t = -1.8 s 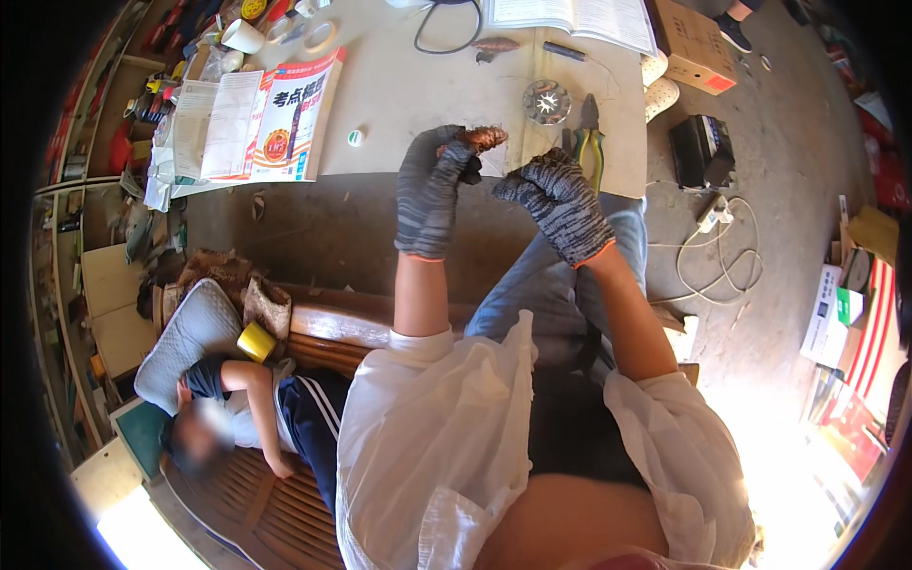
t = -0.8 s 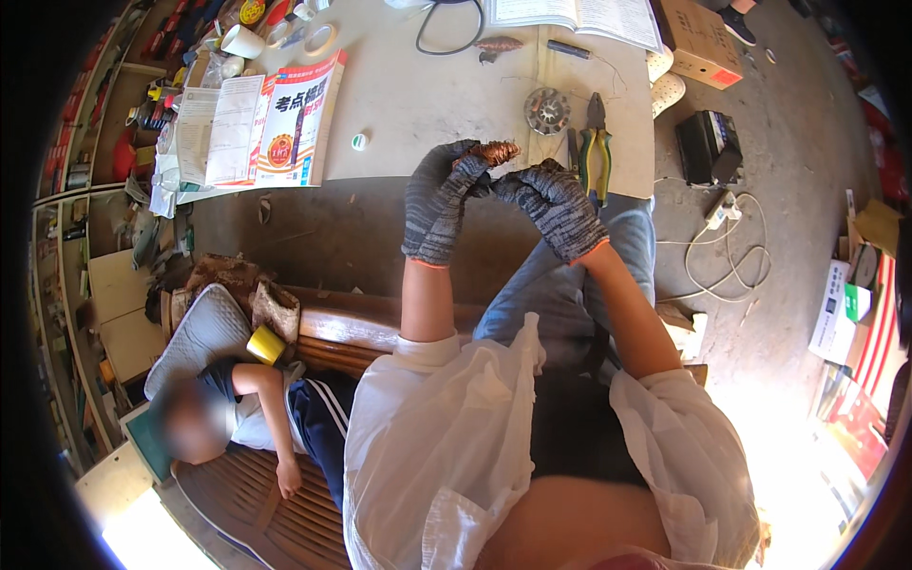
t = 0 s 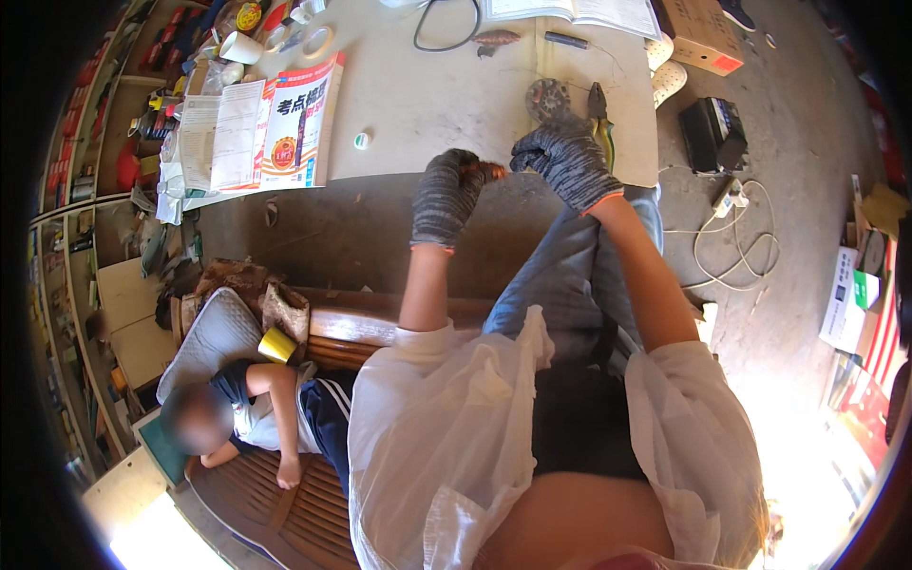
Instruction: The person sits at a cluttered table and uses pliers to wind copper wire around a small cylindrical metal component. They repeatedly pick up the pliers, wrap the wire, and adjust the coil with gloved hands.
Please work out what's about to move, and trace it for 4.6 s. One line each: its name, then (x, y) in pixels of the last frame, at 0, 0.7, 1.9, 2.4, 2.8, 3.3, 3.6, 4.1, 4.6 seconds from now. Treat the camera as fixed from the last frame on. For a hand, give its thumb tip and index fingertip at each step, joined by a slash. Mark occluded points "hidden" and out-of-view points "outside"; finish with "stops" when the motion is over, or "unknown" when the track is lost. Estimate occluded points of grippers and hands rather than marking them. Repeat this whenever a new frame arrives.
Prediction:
wound copper wire bundle: (487, 171) (526, 202) (493, 186) (494, 209) (495, 199) (495, 203) (494, 204) (491, 184) (544, 222)
round slotted metal motor rotor: (547, 100) (547, 100) (547, 100) (547, 100) (547, 100) (522, 115) (514, 120) (545, 215) (584, 211)
left hand: (482, 168)/(471, 159) (516, 198)/(521, 183) (489, 193)/(479, 196) (479, 202)/(483, 195) (496, 210)/(485, 191) (497, 214)/(487, 195) (495, 214)/(484, 196) (471, 191)/(492, 184) (553, 235)/(547, 208)
right hand: (529, 160)/(525, 150) (548, 131)/(531, 126) (524, 187)/(523, 176) (498, 195)/(494, 180) (513, 193)/(518, 171) (520, 129)/(539, 95) (508, 133)/(538, 107) (574, 207)/(567, 191) (586, 194)/(578, 171)

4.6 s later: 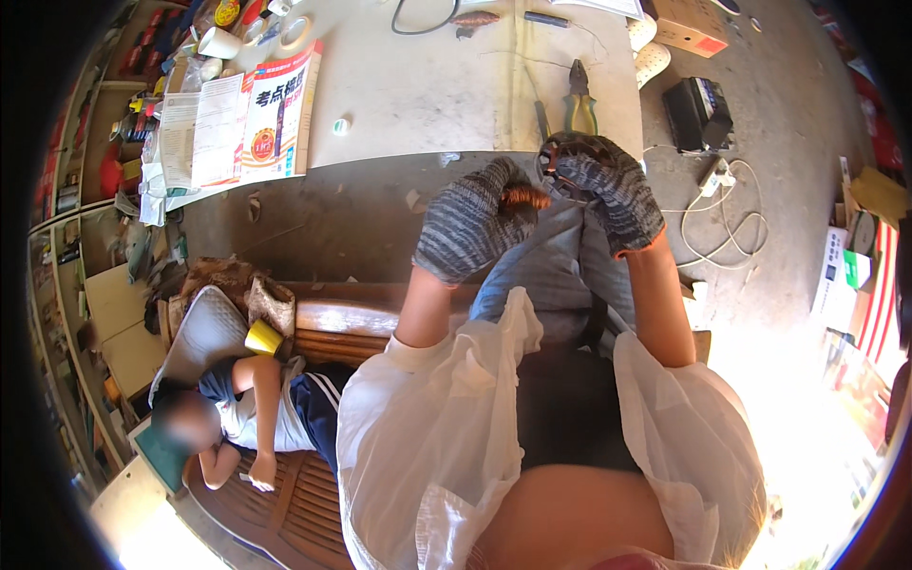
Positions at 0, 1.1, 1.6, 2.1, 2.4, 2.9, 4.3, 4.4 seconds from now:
wound copper wire bundle: (524, 198) (506, 155) (468, 126) (407, 118) (401, 110) (493, 170) (555, 141) (558, 136)
round slotted metal motor rotor: (563, 168) (578, 167) (618, 162) (591, 168) (572, 184) (638, 116) (617, 154) (622, 159)
left hand: (535, 210)/(528, 183) (491, 157)/(488, 134) (454, 142)/(488, 126) (418, 132)/(426, 111) (395, 138)/(411, 101) (498, 174)/(493, 154) (563, 151)/(542, 132) (568, 147)/(547, 129)
right hand: (567, 167)/(558, 145) (565, 181)/(593, 147) (624, 174)/(610, 134) (585, 189)/(594, 145) (573, 198)/(580, 158) (660, 124)/(638, 104) (605, 168)/(640, 139) (602, 169)/(643, 142)

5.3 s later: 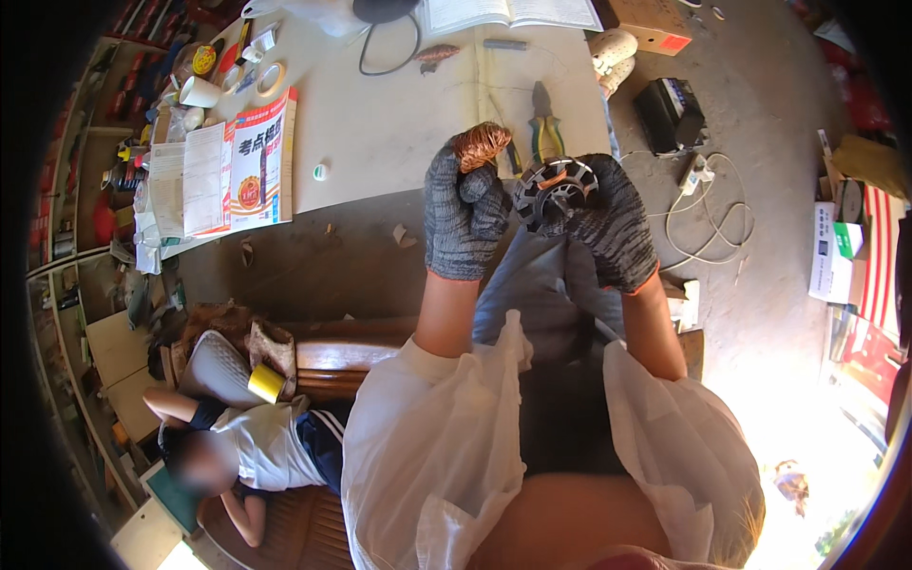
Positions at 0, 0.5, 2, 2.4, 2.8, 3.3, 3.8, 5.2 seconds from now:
wound copper wire bundle: (482, 145) (495, 146) (484, 131) (434, 138) (417, 142) (425, 169) (389, 176) (401, 138)
round slotted metal motor rotor: (554, 195) (557, 222) (560, 194) (515, 200) (485, 211) (486, 235) (476, 212) (442, 161)
left hand: (452, 155)/(480, 141) (468, 148)/(496, 139) (459, 137)/(485, 124) (424, 151)/(435, 136) (394, 164)/(407, 140) (404, 186)/(399, 152) (357, 190)/(389, 176) (395, 143)/(409, 131)
right hand: (556, 210)/(568, 170) (558, 229)/(559, 176) (544, 207)/(532, 180) (501, 219)/(491, 185) (515, 206)/(495, 177) (484, 200)/(454, 177) (526, 161)/(504, 154) (455, 160)/(471, 154)

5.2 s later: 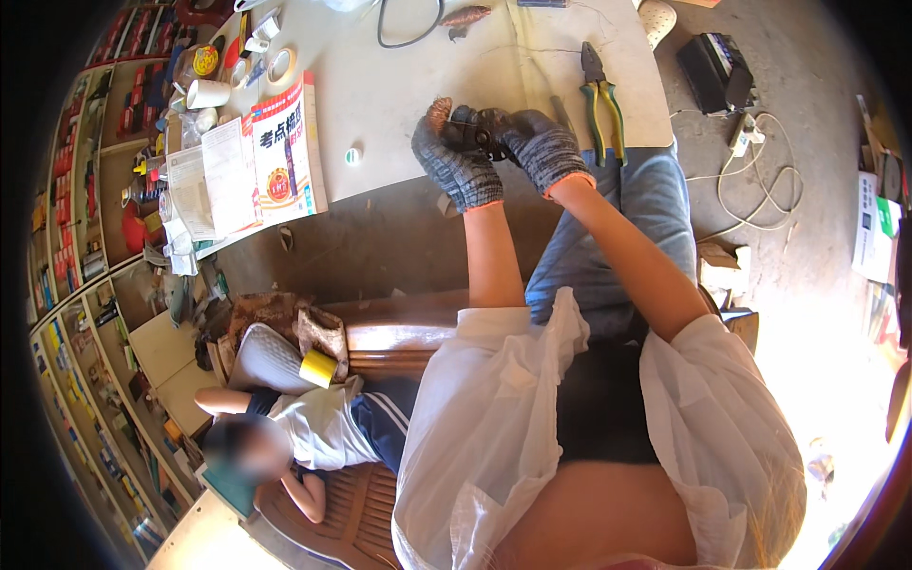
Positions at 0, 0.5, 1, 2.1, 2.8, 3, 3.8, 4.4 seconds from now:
wound copper wire bundle: (437, 114) (442, 105) (469, 80) (489, 73) (481, 80) (487, 86) (478, 76) (490, 39)
round slotted metal motor rotor: (486, 135) (488, 122) (503, 112) (528, 104) (522, 113) (532, 115) (531, 98) (540, 73)
pliers with yellow-green handles: (598, 91) (594, 89) (598, 90) (545, 137) (543, 133) (542, 136) (526, 145) (542, 128)
left hand: (431, 121)/(445, 106) (431, 112)/(449, 95) (459, 80)/(480, 70) (491, 70)/(501, 72) (472, 83)/(492, 77) (480, 84)/(497, 86) (493, 70)/(501, 74) (499, 45)/(484, 31)
right hand: (500, 133)/(516, 124) (585, 121)/(604, 96) (583, 114)/(600, 108) (550, 140)/(525, 144) (538, 136)/(525, 143) (534, 140)/(525, 145) (517, 168)/(521, 189) (527, 157)/(529, 176)

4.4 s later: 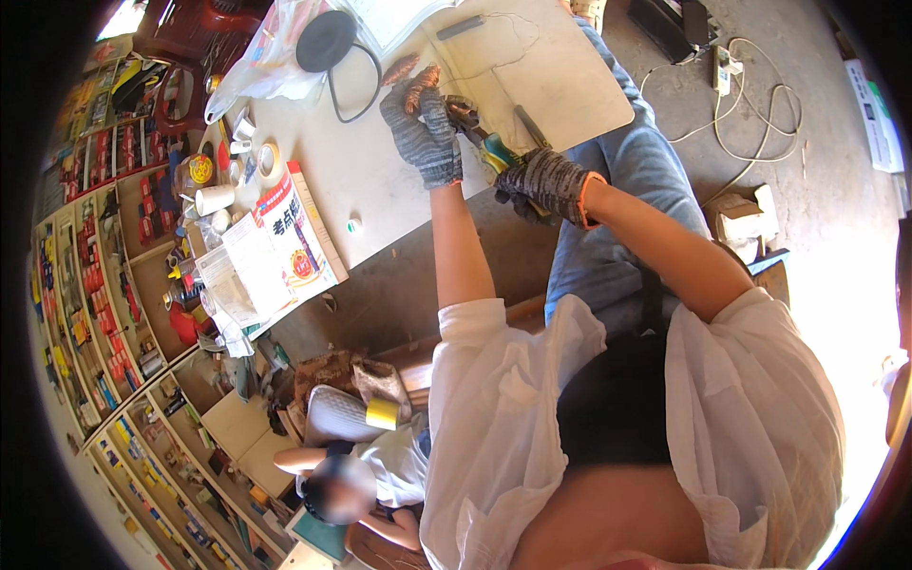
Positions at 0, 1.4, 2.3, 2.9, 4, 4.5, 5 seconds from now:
wound copper wire bundle: (422, 87) (409, 72) (470, 147) (464, 143) (537, 176) (524, 150) (547, 150)
pliers with yellow-green handles: (499, 152) (545, 88) (516, 93) stops
left hand: (432, 90)/(415, 82) (399, 78)/(404, 68) (484, 154)/(450, 136) (462, 174)/(434, 145) (540, 190)/(518, 157) (528, 176)/(506, 147) (503, 167)/(535, 123)
right hand: (497, 183)/(507, 199) (545, 113)/(558, 93) (549, 86)/(527, 90) (544, 194)/(530, 184) (572, 128)/(564, 102) (549, 150)/(560, 127) (557, 156)/(528, 112)

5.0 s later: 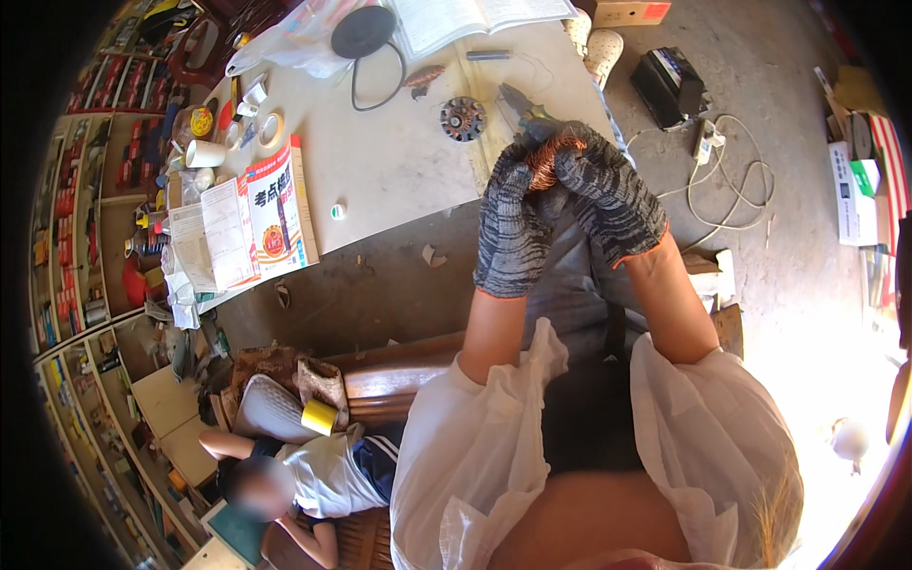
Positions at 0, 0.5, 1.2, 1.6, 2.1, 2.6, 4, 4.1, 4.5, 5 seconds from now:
wound copper wire bundle: (551, 158) (541, 161) (441, 180) (432, 179) (395, 182) (460, 115) (564, 126) (576, 131) stops
round slotted metal motor rotor: (463, 118) (463, 118) (463, 118) (461, 119) (472, 138) (544, 193) (601, 209) (607, 211) (603, 211) (598, 208)
left hand: (513, 163)/(543, 138) (510, 168)/(536, 158) (434, 186)/(439, 181) (431, 186)/(430, 177) (403, 187)/(402, 174) (461, 147)/(476, 132) (561, 142)/(561, 118) (575, 150)/(567, 124) (590, 161)/(560, 120) (586, 159)/(550, 117)
right hand: (562, 160)/(542, 125) (583, 138)/(551, 118) (505, 136)/(513, 113) (470, 123)/(484, 113) (498, 148)/(497, 135) (600, 175)/(582, 147) (732, 147)/(719, 135) (689, 151)/(679, 138) (627, 168)/(625, 143) (613, 170)/(618, 152)

